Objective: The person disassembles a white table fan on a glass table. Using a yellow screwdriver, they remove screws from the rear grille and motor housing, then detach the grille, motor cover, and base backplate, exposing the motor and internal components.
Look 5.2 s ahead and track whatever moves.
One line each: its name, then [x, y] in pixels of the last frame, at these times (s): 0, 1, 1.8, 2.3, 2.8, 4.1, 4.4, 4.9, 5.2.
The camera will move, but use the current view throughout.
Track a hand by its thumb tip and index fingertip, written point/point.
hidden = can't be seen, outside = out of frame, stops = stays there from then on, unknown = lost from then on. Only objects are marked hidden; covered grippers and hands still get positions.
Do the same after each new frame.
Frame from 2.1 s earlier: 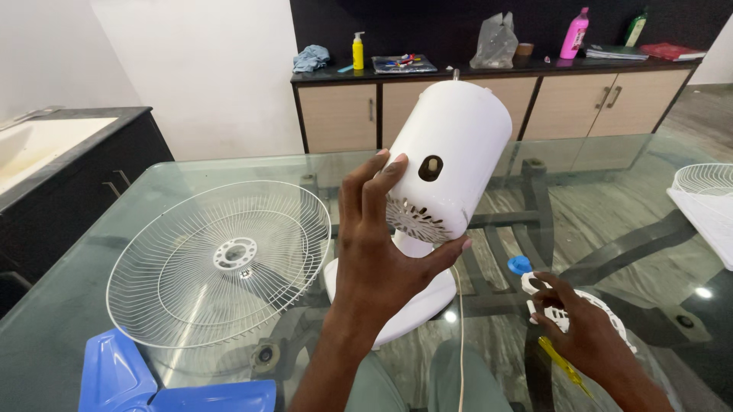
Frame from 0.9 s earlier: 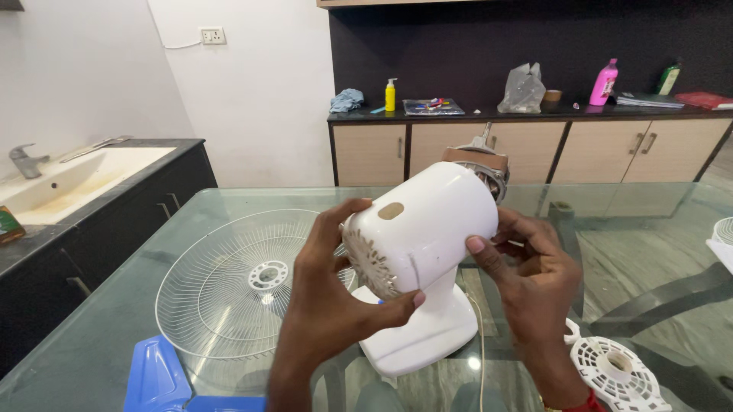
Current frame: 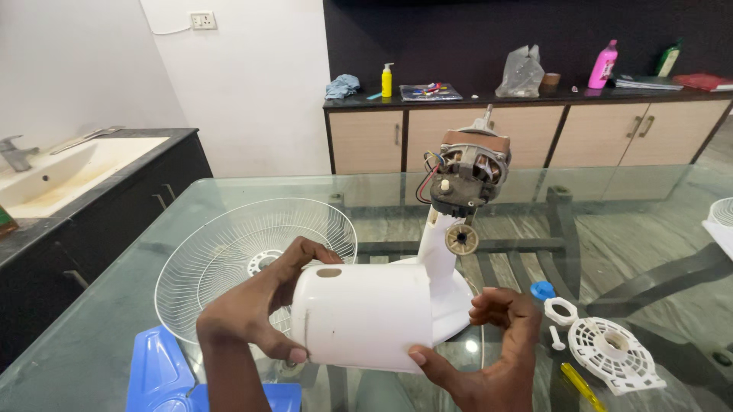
white plastic motor cover: [364, 317] [527, 298] [532, 219] [525, 230] stops
white table fan body with motor: [441, 252] [441, 252] [436, 245] [432, 244] [431, 240] [435, 240] [435, 246] [439, 254] [438, 254]
left hand: [297, 358]/[335, 262] [452, 357]/[436, 263] [442, 266]/[423, 235] [437, 270]/[422, 236] [437, 271]/[424, 237] [436, 269]/[424, 233] [437, 270]/[424, 241] [426, 312]/[406, 269] [400, 314]/[370, 278]
right hand: [417, 346]/[484, 293] [534, 352]/[546, 261] [506, 239]/[550, 210] [499, 247]/[560, 220] [492, 240]/[534, 205] [427, 226]/[487, 188] [454, 266]/[473, 243] [457, 320]/[465, 292] [441, 301]/[470, 252]

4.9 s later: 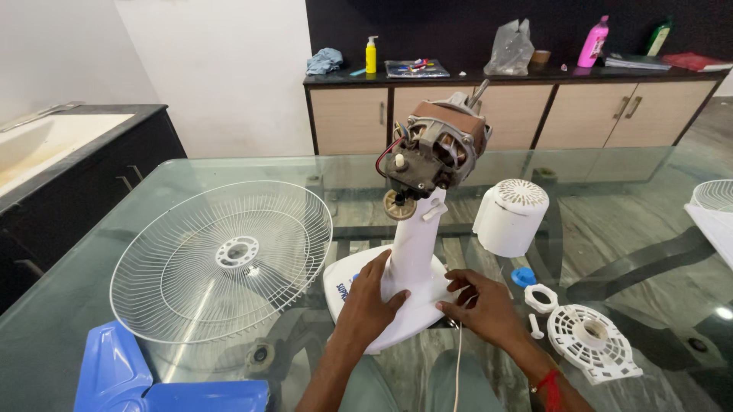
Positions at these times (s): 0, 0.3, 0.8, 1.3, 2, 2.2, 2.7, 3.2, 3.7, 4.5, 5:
white table fan body with motor: [417, 240] [415, 241] [419, 239] [429, 236] [435, 221] [430, 220] [424, 221] [405, 236] [399, 250] [402, 257] [402, 257]
left hand: [406, 297]/[386, 252] [379, 300]/[348, 262] [383, 298]/[356, 269] [361, 295]/[347, 267] [358, 318]/[367, 297] [355, 331]/[363, 306] [337, 208]/[354, 210] [384, 124]/[365, 110] [375, 120]/[370, 117] [365, 150]/[364, 152] [364, 165]/[363, 167]
right hand: [438, 305]/[447, 275] [421, 286]/[453, 235] [387, 255]/[433, 221] [397, 257]/[434, 218] [406, 251]/[423, 218] [404, 254]/[412, 228] [406, 255]/[398, 242] [390, 272]/[387, 261] [390, 277]/[389, 259] [401, 272]/[397, 266] [400, 271]/[395, 274]

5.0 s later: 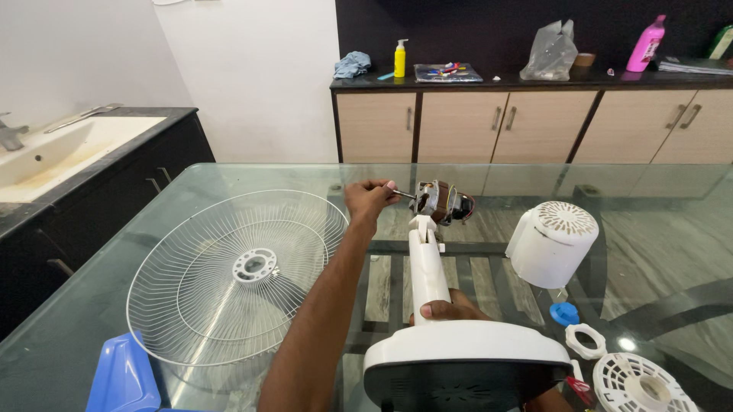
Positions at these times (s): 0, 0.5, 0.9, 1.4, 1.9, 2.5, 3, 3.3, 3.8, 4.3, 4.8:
white table fan body with motor: [429, 286] [434, 294] [428, 295] [416, 297] [414, 295] [423, 297] [423, 294] [421, 289] [443, 290] [442, 289] [433, 267]
left hand: [392, 184]/[390, 185] [395, 199]/[394, 200] [390, 207]/[390, 209] [388, 209]/[387, 211] [383, 212]/[382, 214] [381, 219]/[375, 222] [381, 225]/[375, 225] [406, 212]/[396, 209] [386, 316]/[390, 289] [390, 334]/[393, 299] [379, 299]/[384, 265]
right hand: [428, 307]/[421, 305] [425, 308]/[421, 299] [428, 315]/[427, 295] [499, 252]/[510, 221] [471, 355]/[455, 301] [530, 343]/[515, 298] [528, 337]/[516, 293] [517, 329]/[508, 286] [510, 323]/[515, 262] [506, 325]/[511, 264] [481, 288]/[496, 227]

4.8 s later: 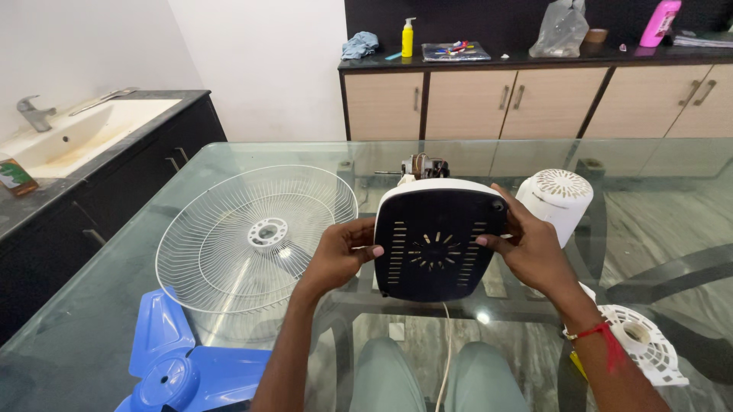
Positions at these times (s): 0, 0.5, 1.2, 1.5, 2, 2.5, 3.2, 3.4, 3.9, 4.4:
white table fan body with motor: [433, 223] [441, 227] [444, 229] [445, 226] [439, 225] [426, 226] [423, 229] [426, 228] [400, 235] [401, 233]
yellow screwdriver: [580, 366] [580, 366] [572, 365] [533, 279] [521, 208] [546, 202] [527, 209] [528, 217] [504, 234] [469, 244]
left hand: [383, 253]/[387, 223] [393, 253]/[397, 231] [404, 251]/[403, 240] [408, 229]/[388, 248] [400, 220]/[391, 210] [381, 230]/[384, 180] [392, 207]/[380, 191] [398, 211]/[396, 175] [446, 212]/[434, 180] [402, 208]/[390, 178]
right hand: [478, 241]/[493, 185] [544, 277]/[555, 275] [587, 383]/[579, 363] [534, 297]/[535, 270] [534, 206]/[546, 179] [560, 204]/[596, 172] [520, 220]/[562, 183] [520, 224]/[560, 203] [498, 236]/[525, 232] [465, 248]/[491, 242]

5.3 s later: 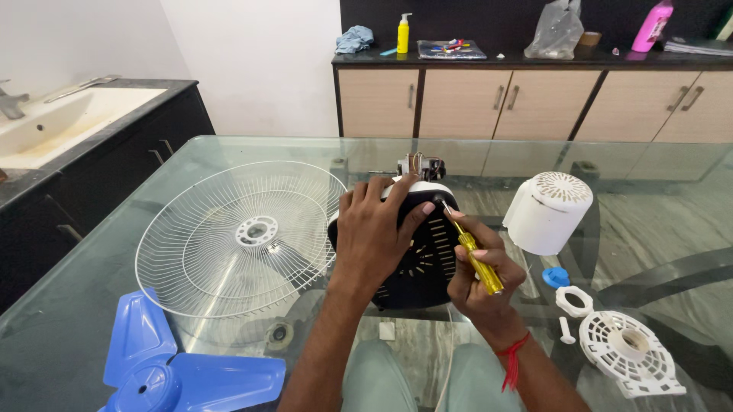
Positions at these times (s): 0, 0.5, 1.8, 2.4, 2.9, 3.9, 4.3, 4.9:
yellow screwdriver: [472, 250] [473, 249] [452, 236] [462, 230] stops
left hand: [432, 205]/[412, 175] [438, 203]/[417, 172] [445, 204]/[414, 172] [444, 202]/[415, 172] [444, 202]/[415, 171] [445, 203]/[414, 170] stops
right hand: [456, 246]/[477, 248] [456, 240]/[477, 246] [439, 242]/[444, 249] [460, 236]/[459, 237] [453, 235]/[472, 237] [450, 249]/[443, 254] [458, 240]/[458, 241] [462, 245]/[455, 244]

